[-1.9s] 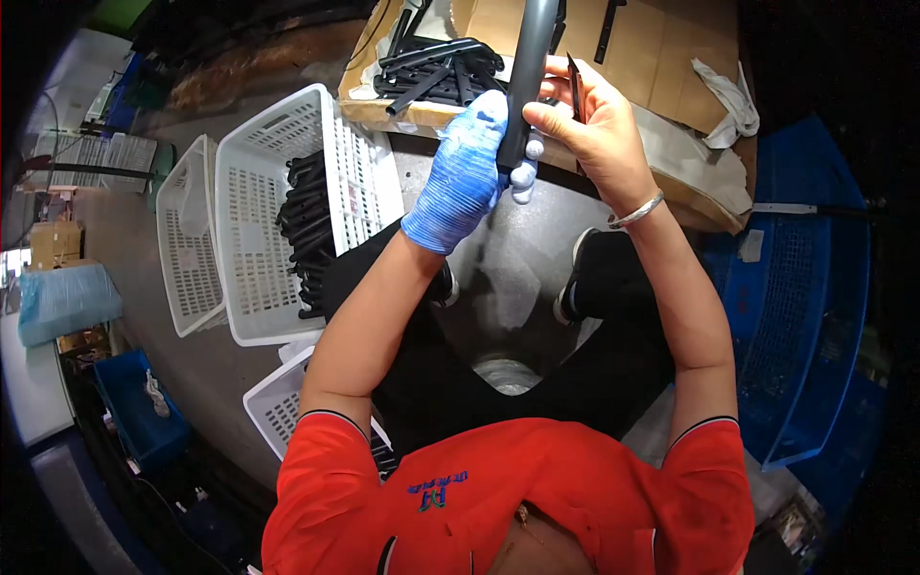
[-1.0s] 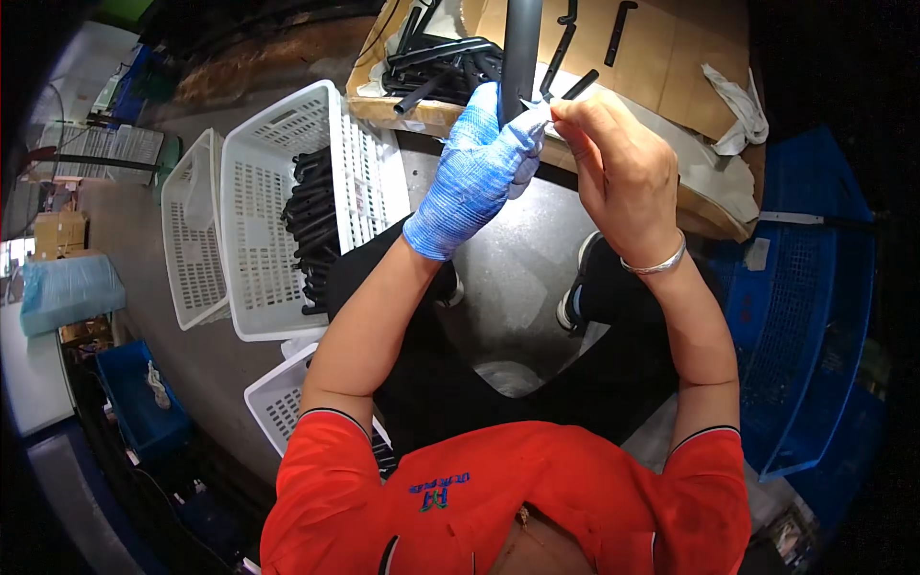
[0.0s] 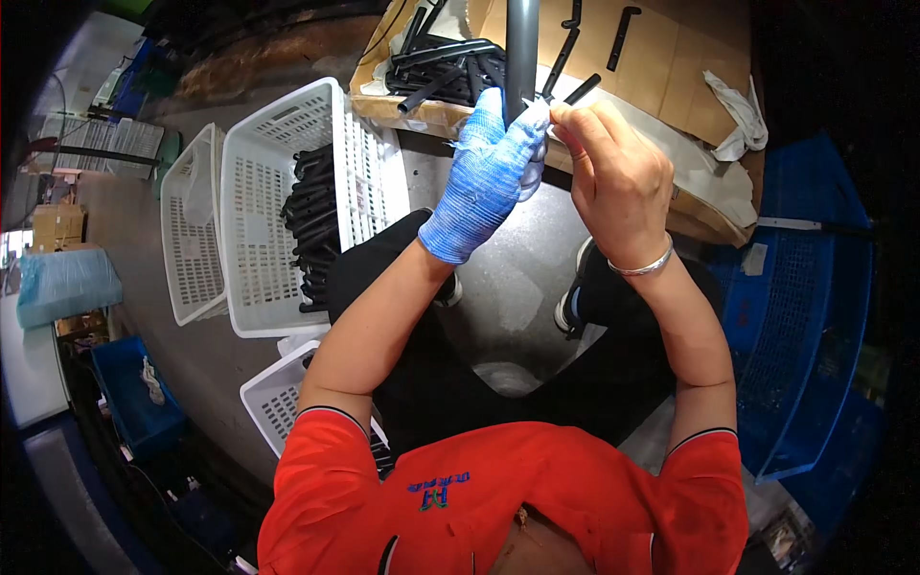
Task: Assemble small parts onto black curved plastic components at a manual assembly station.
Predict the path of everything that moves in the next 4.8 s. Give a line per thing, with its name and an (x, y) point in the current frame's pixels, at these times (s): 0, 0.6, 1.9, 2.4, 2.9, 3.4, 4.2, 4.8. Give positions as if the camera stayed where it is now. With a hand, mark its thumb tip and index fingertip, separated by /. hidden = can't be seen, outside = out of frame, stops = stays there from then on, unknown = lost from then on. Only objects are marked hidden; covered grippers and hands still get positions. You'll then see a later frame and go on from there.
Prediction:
black curved plastic tube: (522, 57) (549, 71) (594, 137) (561, 163) (521, 184) (509, 235) (496, 243) (526, 224)
red utility knife: (561, 129) (590, 105) (655, 86) (653, 94) (623, 106) (581, 102) (563, 124) (582, 112)
left hand: (542, 119)/(540, 120) (563, 141)/(553, 131) (591, 185)/(588, 183) (576, 151)/(581, 135) (550, 122)/(542, 99) (553, 123)/(551, 119) stops
right hand: (571, 131)/(566, 119) (556, 112)/(547, 103) (636, 62)/(626, 30) (623, 69)/(607, 45) (562, 110)/(566, 84) (583, 96)/(577, 97) (559, 129)/(559, 113) (558, 115)/(566, 108)

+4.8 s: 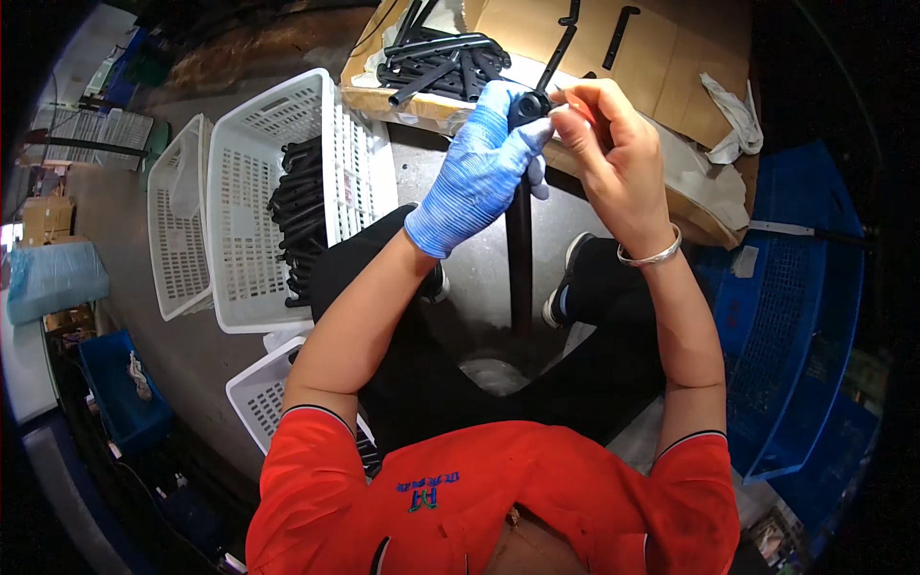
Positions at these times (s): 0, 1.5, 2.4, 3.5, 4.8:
black curved plastic tube: (519, 223) (505, 105) (513, 109) (534, 124) (527, 225)
red utility knife: (581, 109) (553, 120) (590, 104) (595, 124) (581, 119)
left hand: (550, 126)/(543, 114) (534, 118)/(531, 99) (541, 123)/(534, 105) (544, 141)/(529, 93) (539, 126)/(561, 161)
right hand: (555, 112)/(564, 105) (554, 124)/(557, 110) (555, 104)/(555, 84) (569, 100)/(562, 110) (551, 94)/(531, 83)

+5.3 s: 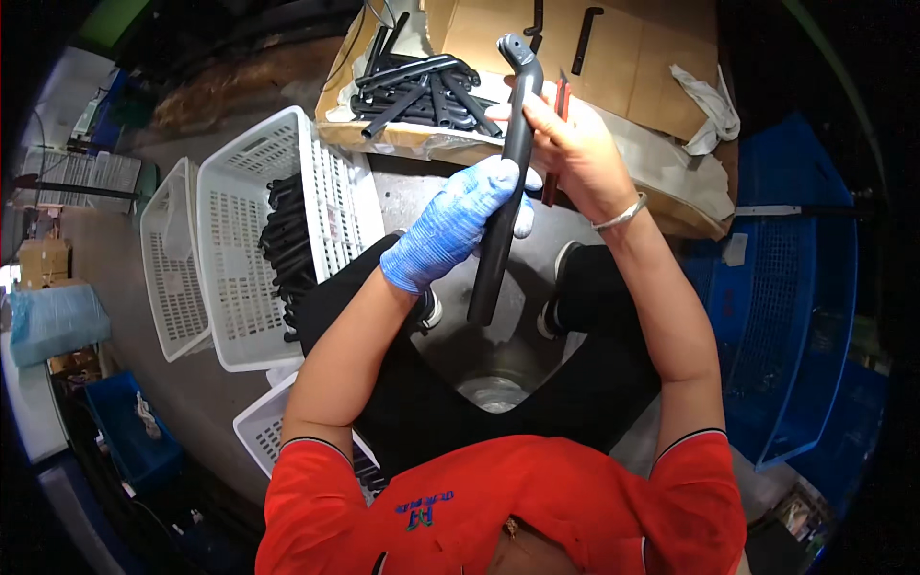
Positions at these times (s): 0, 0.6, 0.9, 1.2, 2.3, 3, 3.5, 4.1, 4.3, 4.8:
black curved plastic tube: (510, 180) (492, 177) (467, 178) (423, 176) (219, 241) hidden hidden (284, 291) stops
black curved plastic tube: hidden hidden hidden hidden hidden (600, 173) (619, 97) (495, 106) (491, 101) (486, 74)
red utility knife: (558, 132) (547, 144) (537, 146) (502, 152) (542, 143) (617, 168) (656, 79) (537, 129) (533, 109) (522, 124)
left hand: (515, 177)/(527, 188) (496, 162)/(518, 172) (496, 184)/(486, 158) (441, 138)/(447, 130) (228, 225)/(238, 220) (266, 280)/(272, 278) (345, 158)/(363, 138) (516, 187)/(513, 175) (516, 169)/(522, 166) (503, 161)/(511, 166)
right hand: (530, 99)/(508, 94) (512, 131)/(493, 108) (489, 150)/(483, 120) (471, 166)/(475, 166) (516, 148)/(510, 145) (615, 182)/(616, 170) (632, 57)/(624, 56) (500, 116)/(493, 109) (501, 113)/(486, 110) (485, 143)/(472, 108)

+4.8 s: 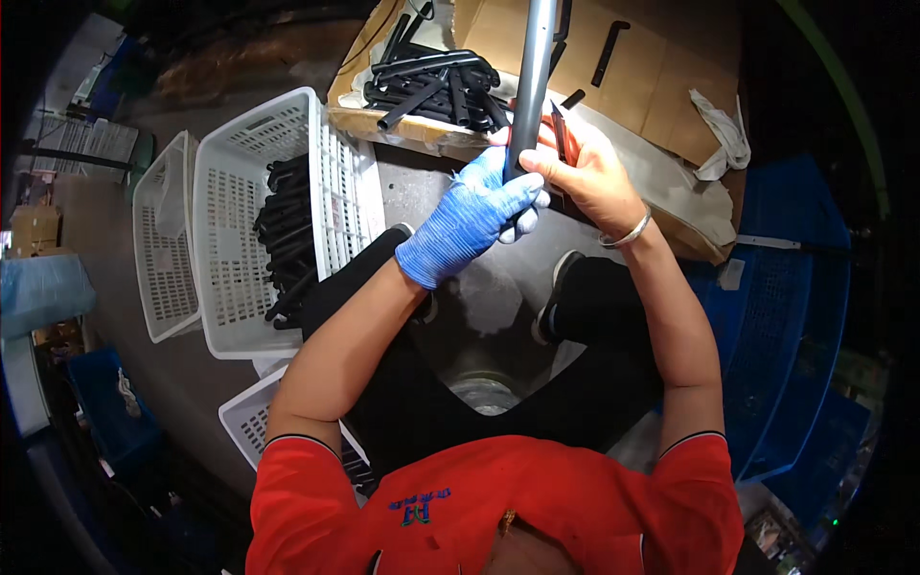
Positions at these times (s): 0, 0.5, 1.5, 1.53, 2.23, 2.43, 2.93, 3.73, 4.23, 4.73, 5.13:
black curved plastic tube: (532, 83) (505, 86) (510, 88) (510, 88) (509, 90) (513, 90) (512, 91) (503, 93) (530, 81) (584, 99) (590, 102)
red utility knife: (562, 141) (556, 157) (537, 152) (537, 153) (536, 152) (544, 154) (547, 165) (560, 143) (555, 143) (640, 110) (644, 116)
left hand: (540, 177)/(544, 181) (524, 154)/(518, 146) (519, 161)/(512, 146) (517, 161)/(511, 146) (506, 189)/(520, 166) (513, 180)/(517, 163) (518, 178)/(524, 159) (521, 158)/(521, 140) (535, 183)/(528, 138) (551, 211)/(538, 145) (557, 213)/(544, 148)
right hand: (524, 156)/(510, 115) (563, 158)/(543, 138) (559, 169)/(540, 154) (558, 169)/(539, 154) (560, 169)/(531, 155) (565, 169)/(535, 154) (569, 172)/(540, 155) (537, 150)/(537, 128) (518, 160)/(516, 141) (623, 76)/(610, 96) (624, 87)/(612, 93)

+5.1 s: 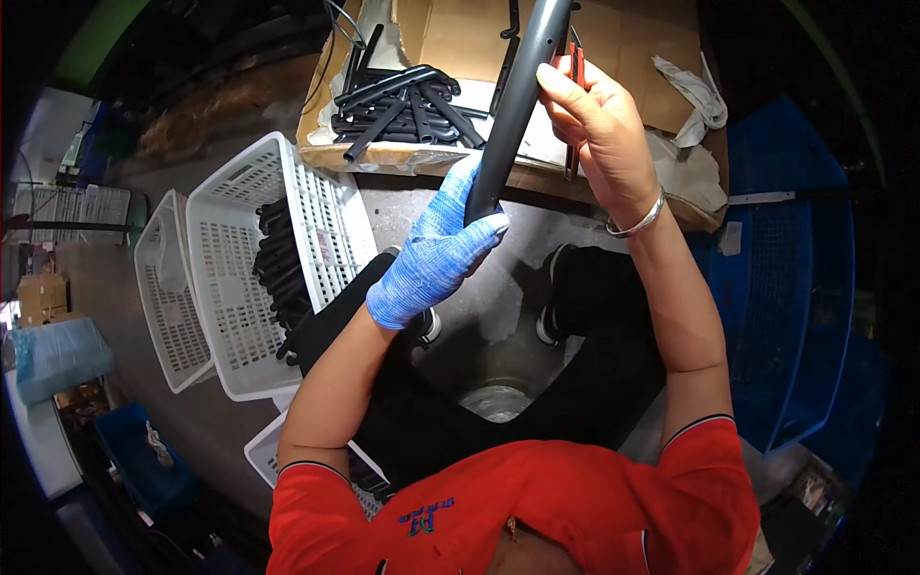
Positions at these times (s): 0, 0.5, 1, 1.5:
black curved plastic tube: (517, 101) (494, 117) (452, 127) (473, 120)
red utility knife: (575, 101) (544, 118) (512, 151) (518, 123)
left hand: (507, 221)/(488, 157) (489, 210)/(505, 195) (446, 200)/(476, 191) (490, 205)/(503, 177)
right hand: (545, 75)/(538, 85) (500, 104)/(495, 84) (469, 178)/(455, 121) (480, 142)/(461, 117)

